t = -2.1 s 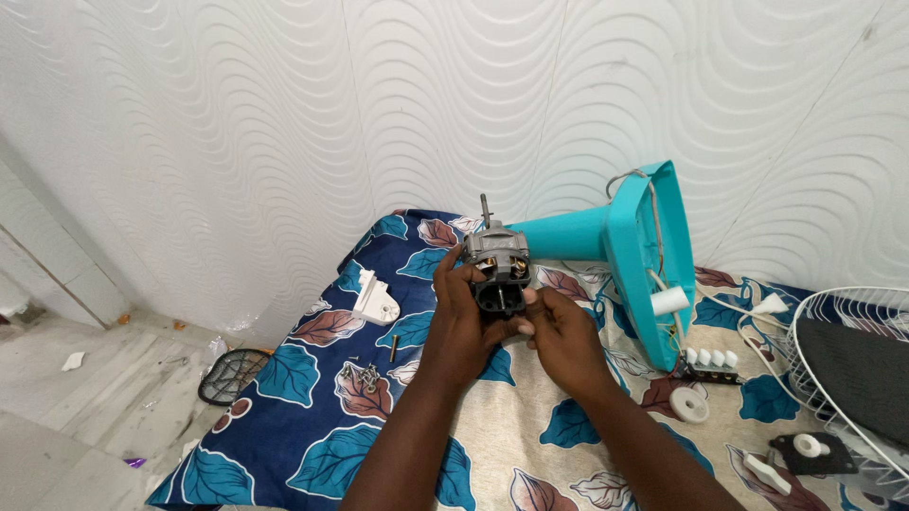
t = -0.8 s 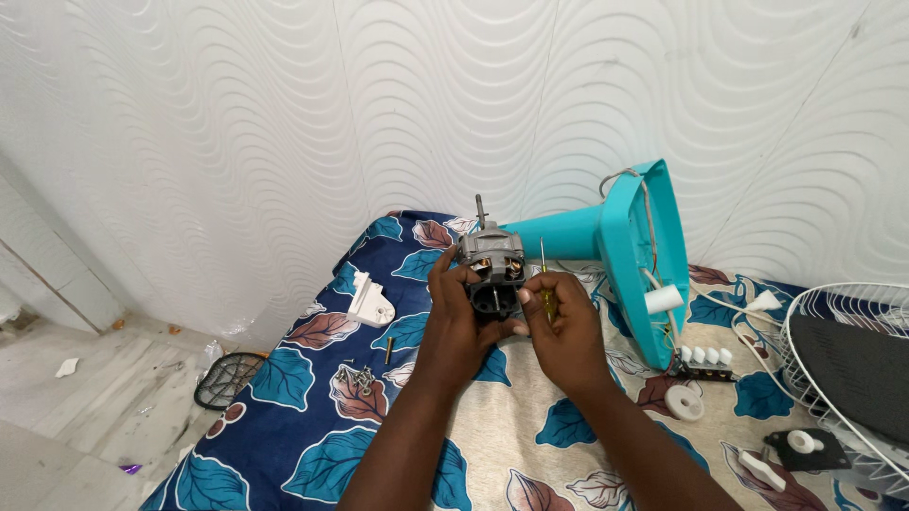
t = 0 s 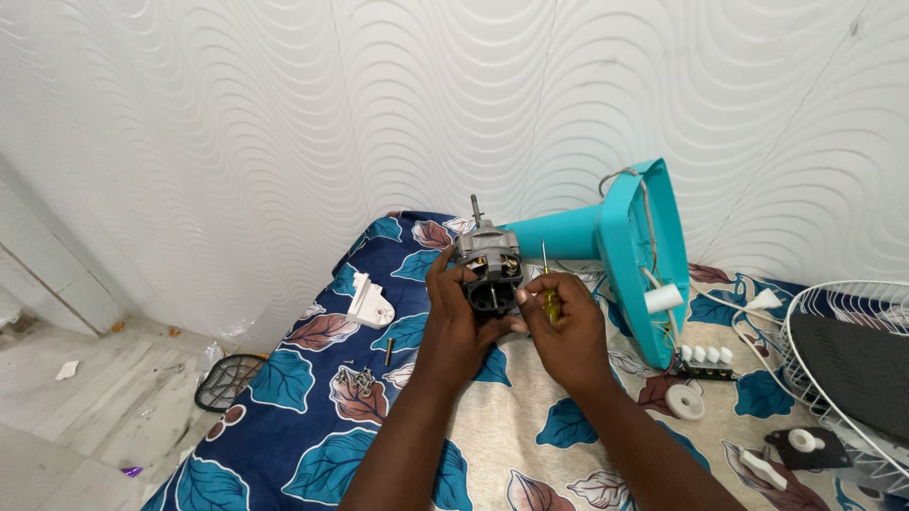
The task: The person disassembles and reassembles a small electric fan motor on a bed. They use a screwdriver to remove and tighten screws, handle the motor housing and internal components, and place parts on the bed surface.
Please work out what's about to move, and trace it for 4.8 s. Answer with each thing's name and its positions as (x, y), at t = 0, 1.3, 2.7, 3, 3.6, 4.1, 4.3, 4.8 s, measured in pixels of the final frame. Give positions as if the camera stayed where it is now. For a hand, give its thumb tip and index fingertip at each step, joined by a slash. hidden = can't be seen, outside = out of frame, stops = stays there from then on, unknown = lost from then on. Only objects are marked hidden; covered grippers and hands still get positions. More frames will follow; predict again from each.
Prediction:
yellow-handled screwdriver: (550, 294) (557, 296) (546, 333) (547, 334) (536, 334) stops
left hand: (528, 327)/(469, 271) (524, 323)/(466, 268) (516, 317)/(456, 266) stops
right hand: (521, 295)/(530, 292) (537, 304)/(539, 290) (534, 336)/(547, 321) stops

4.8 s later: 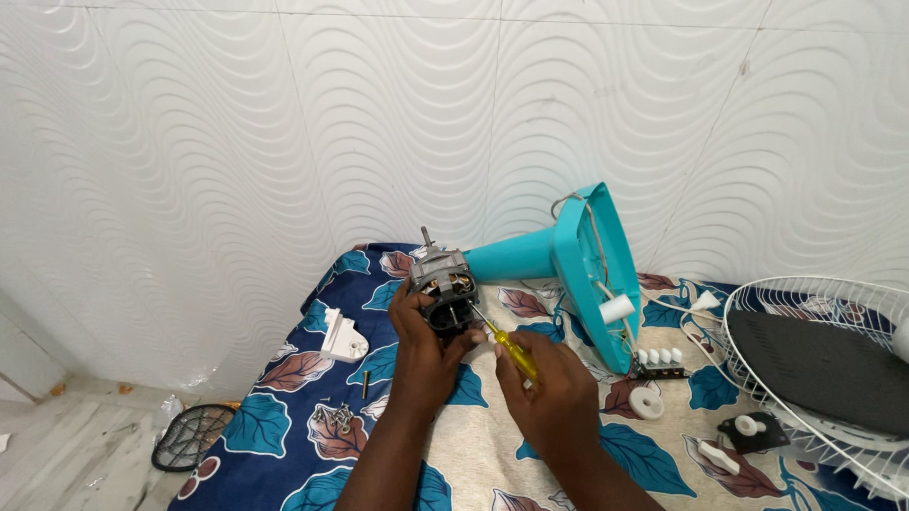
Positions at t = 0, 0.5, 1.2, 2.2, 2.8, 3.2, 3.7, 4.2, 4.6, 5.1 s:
right hand: (500, 353)/(514, 340) (499, 356)/(511, 337) (500, 355)/(515, 338) (496, 357)/(506, 357) (495, 357)/(506, 354) (495, 368)/(512, 344) (497, 353)/(510, 353) (493, 360)/(507, 349) (496, 360)/(508, 365) (487, 360)/(500, 360)

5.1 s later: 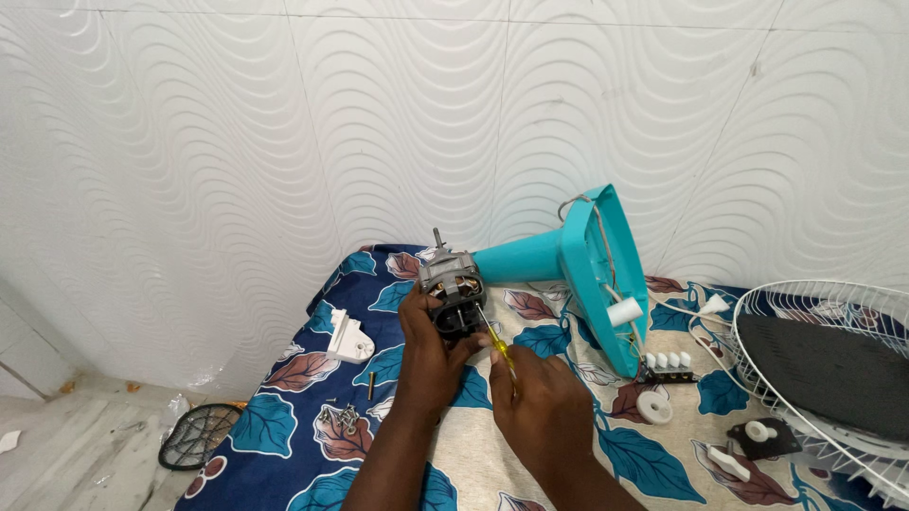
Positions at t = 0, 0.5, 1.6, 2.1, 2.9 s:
grey fan motor with black gear housing: (453, 291) (456, 293) (467, 321) (459, 315) (460, 315)
left hand: (488, 336)/(436, 298) (495, 333)/(437, 301) (498, 359)/(435, 279) (498, 352)/(419, 289) (507, 356)/(423, 287)
right hand: (496, 359)/(509, 359) (505, 349)/(501, 371) (512, 345)/(521, 344) (511, 358)/(518, 348) (507, 356)/(517, 343)

